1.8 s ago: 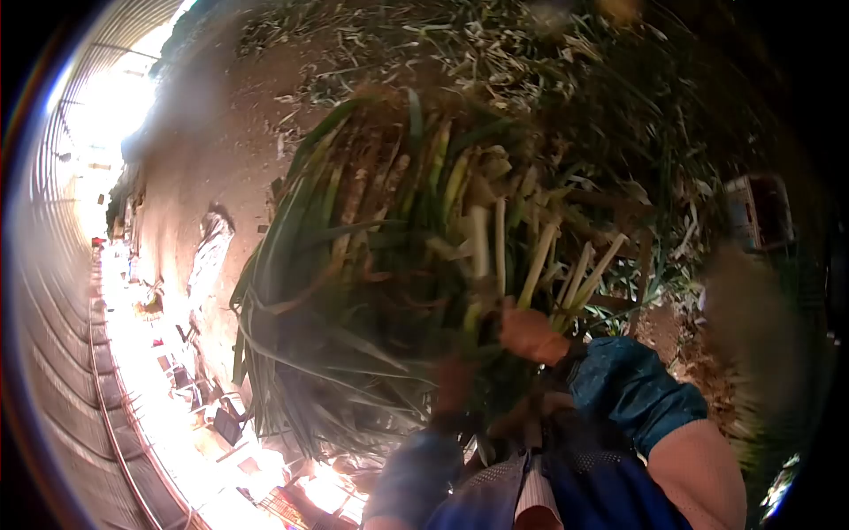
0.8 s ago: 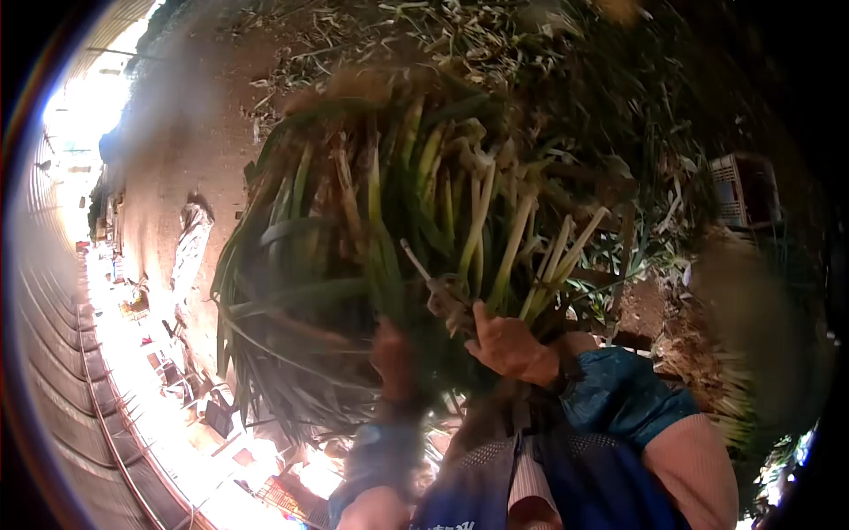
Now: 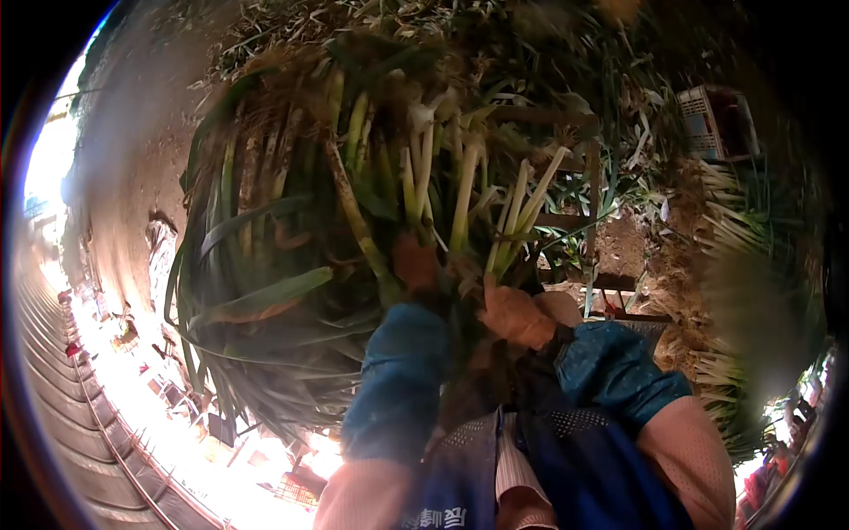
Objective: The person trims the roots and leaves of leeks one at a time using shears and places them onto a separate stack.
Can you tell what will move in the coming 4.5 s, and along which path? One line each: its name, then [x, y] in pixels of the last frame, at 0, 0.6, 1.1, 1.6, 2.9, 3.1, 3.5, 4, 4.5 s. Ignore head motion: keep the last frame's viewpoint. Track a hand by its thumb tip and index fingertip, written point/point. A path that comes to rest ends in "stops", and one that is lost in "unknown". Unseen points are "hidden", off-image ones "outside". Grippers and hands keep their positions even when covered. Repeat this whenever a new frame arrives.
metal trimming tool with thin tip: [466, 278] [455, 273] [443, 258] [423, 244] [464, 256] [441, 294] [448, 302] [420, 282] [413, 273]
slender leek: [410, 212] [413, 214] [400, 218] [385, 233] [410, 230] [410, 207] stops
leek with muddy outer skin: [359, 228] [359, 228] [359, 228] [359, 228] [359, 228] [359, 228] [385, 230] [356, 208] [369, 217]
left hand: [427, 243]/[414, 238] [421, 248]/[404, 244] [398, 248]/[399, 244] [394, 278]/[393, 271] [435, 283]/[432, 276] [398, 289]/[378, 280] [412, 270]/[404, 270] [391, 246]/[384, 247] [392, 272]/[392, 266]
right hand: [480, 311]/[492, 274] [469, 304]/[479, 279] [461, 299]/[471, 260] [445, 286]/[453, 254] [485, 283]/[493, 260] [474, 327]/[481, 301] [484, 341]/[490, 308] [452, 319]/[460, 290] [446, 312]/[454, 280]

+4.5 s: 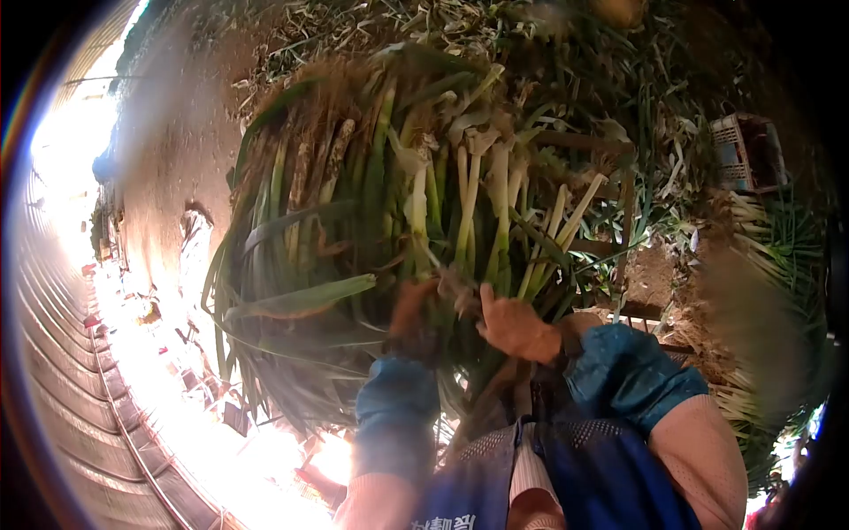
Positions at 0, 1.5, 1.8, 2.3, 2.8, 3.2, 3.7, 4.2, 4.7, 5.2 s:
metal trimming tool with thin tip: [455, 288] [473, 315] [468, 317] [451, 262] [451, 270] [447, 259] [490, 237] [481, 269] [423, 281] [435, 277]
leek with muddy outer skin: [419, 232] [422, 240] [419, 244] [423, 265] [415, 292] [421, 300] [437, 254] hidden hidden hidden
left hand: [432, 284]/[433, 279] [441, 283]/[417, 271] [438, 283]/[415, 270] [439, 314]/[427, 304] [434, 354]/[429, 338] [431, 349]/[437, 344] [441, 288]/[430, 270] [286, 241]/[261, 240] [404, 309]/[401, 299] [314, 241]/[307, 236]
right hand: [482, 327]/[492, 298] [498, 358]/[508, 333] [497, 359]/[507, 330] [472, 300]/[483, 268] [470, 302]/[478, 279] [465, 285]/[472, 257] [497, 270]/[513, 247] [487, 299]/[504, 275] [452, 327]/[462, 289] [460, 318]/[469, 284]

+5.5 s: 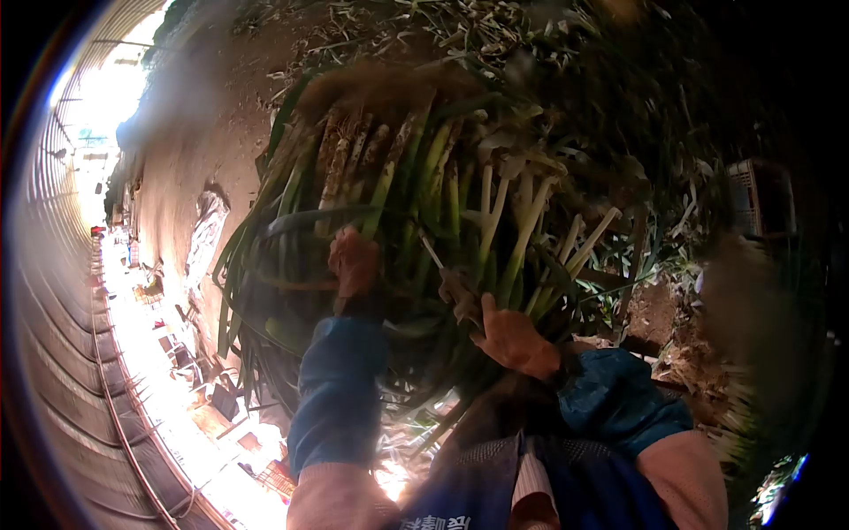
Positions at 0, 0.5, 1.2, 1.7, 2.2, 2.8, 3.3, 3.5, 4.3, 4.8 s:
metal trimming tool with thin tip: [456, 289] [458, 316] [474, 268] [474, 228] [479, 236] [527, 254] [506, 285] [515, 281] [500, 304] [491, 332]
long thin leek: [378, 199] [425, 229] [434, 259] [457, 299] [455, 308] [472, 288] stops
thick leek: hidden hidden hidden hidden hidden [353, 203] [395, 221] [446, 203] [453, 241] [457, 242]
left hand: [369, 241]/[358, 238] [411, 262]/[400, 256] [407, 337]/[413, 329] [454, 383]/[455, 373] [447, 387]/[449, 386] [375, 254]/[365, 250] [388, 250]/[373, 244] [443, 228]/[430, 223] [445, 279]/[441, 269] [459, 294]/[439, 292]
right hand: [474, 336]/[489, 297] [475, 358]/[491, 336] [482, 310]/[500, 273] [483, 258]/[490, 236] [492, 264]/[498, 239] [527, 280]/[533, 268] [507, 315]/[524, 296] [519, 320]/[535, 296] [508, 337]/[523, 304] [513, 365]/[523, 349]

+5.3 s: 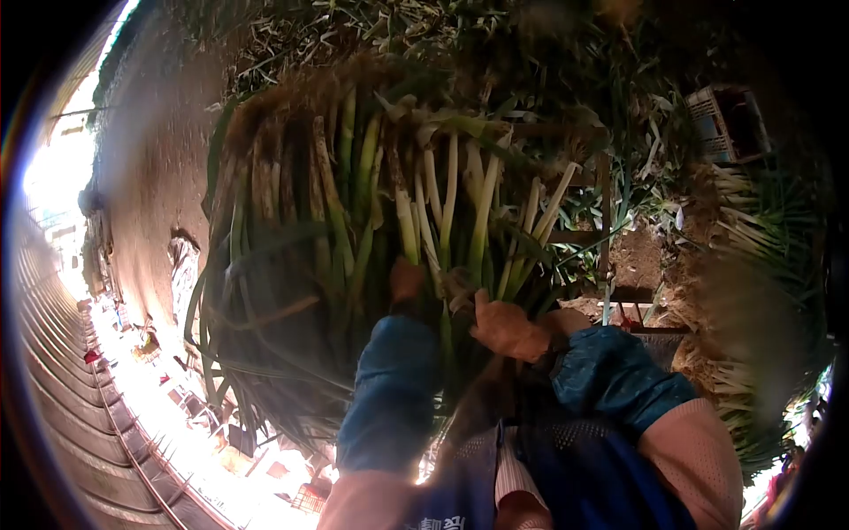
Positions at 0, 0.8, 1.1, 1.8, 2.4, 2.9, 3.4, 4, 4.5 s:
metal trimming tool with thin tip: [455, 288] [427, 241] [453, 266] [480, 238] [432, 285] [443, 328] [447, 304] [459, 278] [467, 293]
thick leek: [407, 232] [408, 272] [400, 257] [440, 244] stops
long leek with speckled skin: [336, 215] [336, 215] [336, 215] [336, 215] [339, 225] [408, 248] [402, 252] [398, 241] [398, 241]
torn green leek leaf: hidden hidden hidden hidden hidden hidden [357, 260] [261, 31] hidden
left hand: [422, 264]/[409, 264] [423, 313]/[411, 313] [421, 291]/[402, 291] [403, 292]/[393, 282] [353, 258]/[344, 252] [411, 289]/[407, 278] [405, 285]/[400, 279] [330, 75]/[311, 60] [386, 209]/[388, 190]
right hand: [479, 323]/[486, 304] [442, 270]/[451, 247] [468, 302]/[478, 277] [494, 274]/[503, 244] [456, 326]/[467, 287] [473, 369]/[480, 337] [472, 339]/[481, 311] [479, 314]/[486, 287] [487, 328]/[495, 298]

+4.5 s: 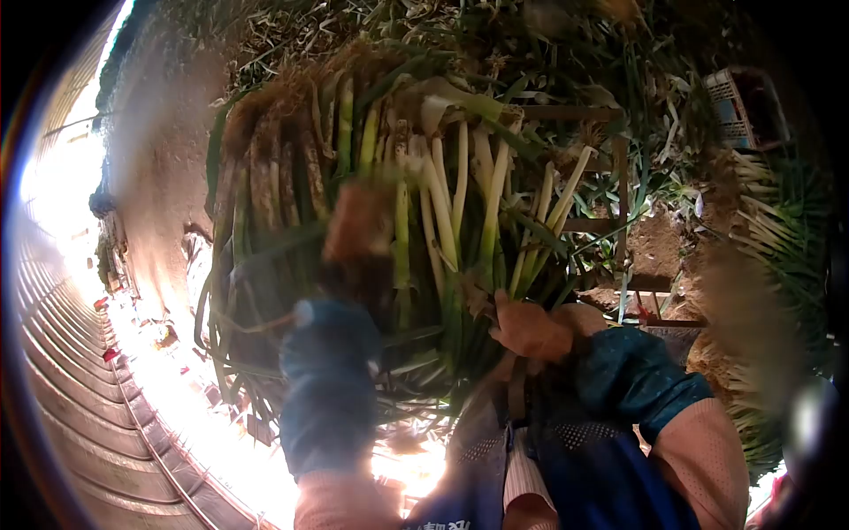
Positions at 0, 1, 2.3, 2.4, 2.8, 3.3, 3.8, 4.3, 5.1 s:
metal trimming tool with thin tip: [474, 294] [453, 303] [437, 305] [435, 317] [437, 297] [429, 294] [432, 228] [427, 235] [451, 214]
long leek with speckled skin: [402, 232] [402, 233] [394, 252] [397, 249] [388, 263] [385, 276] [403, 287] [419, 306] [411, 290]
left hand: [382, 210]/[383, 190] [412, 285]/[415, 279] [406, 305]/[401, 298] [408, 310]/[400, 301] [404, 309]/[403, 300] [402, 318]/[403, 314] [419, 343]/[416, 337] [435, 354]/[428, 344] [441, 366]/[434, 351]
right hand: [494, 332]/[503, 298] [482, 343]/[491, 316] [465, 342]/[471, 305] [470, 356]/[473, 322] [465, 326]/[472, 301] [459, 326]/[465, 303] [445, 261]/[457, 234] [443, 271]/[454, 240] [453, 249]/[472, 235]

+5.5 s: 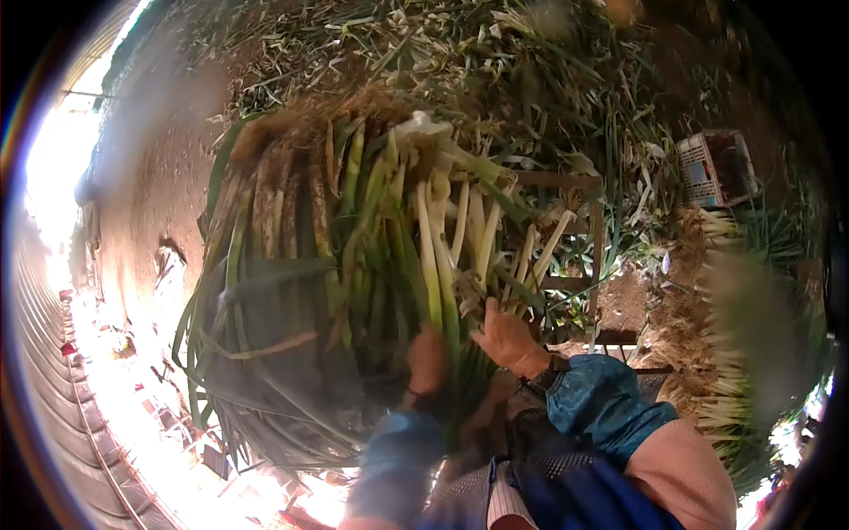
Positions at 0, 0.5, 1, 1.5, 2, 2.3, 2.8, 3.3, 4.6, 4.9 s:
metal trimming tool with thin tip: [468, 294] [471, 273] [423, 322] [419, 360] [440, 339] [421, 335] [414, 335] [407, 325] [473, 286] [445, 301]
long leek with speckled skin: [431, 278] [430, 299] [411, 294] [411, 294] [411, 294] [411, 294] [411, 294] [411, 294] hidden hidden
thick leek with brown skin: [322, 238] [322, 238] [308, 288] [335, 323] [363, 298] [371, 305] [371, 337] [384, 334] [406, 288] [406, 288]
soil-covered leek: hidden hidden hidden hidden hidden hidden hidden hidden [288, 245] [308, 253]
left hand: [436, 336]/[429, 332] [449, 359]/[438, 351] [350, 327]/[329, 311] [398, 343]/[373, 339] [405, 317]/[389, 316] [413, 320]/[409, 319] [418, 358]/[416, 342] [417, 359]/[407, 347] [308, 313]/[296, 305] [340, 334]/[331, 328]
right hand: [475, 330]/[494, 300] [481, 300]/[492, 280] [444, 364]/[456, 328] [451, 393]/[454, 354] [463, 375]/[473, 349] [446, 368]/[457, 338] [441, 366]/[447, 336] [425, 354]/[436, 323] [479, 319]/[492, 287] [458, 347]/[473, 308]

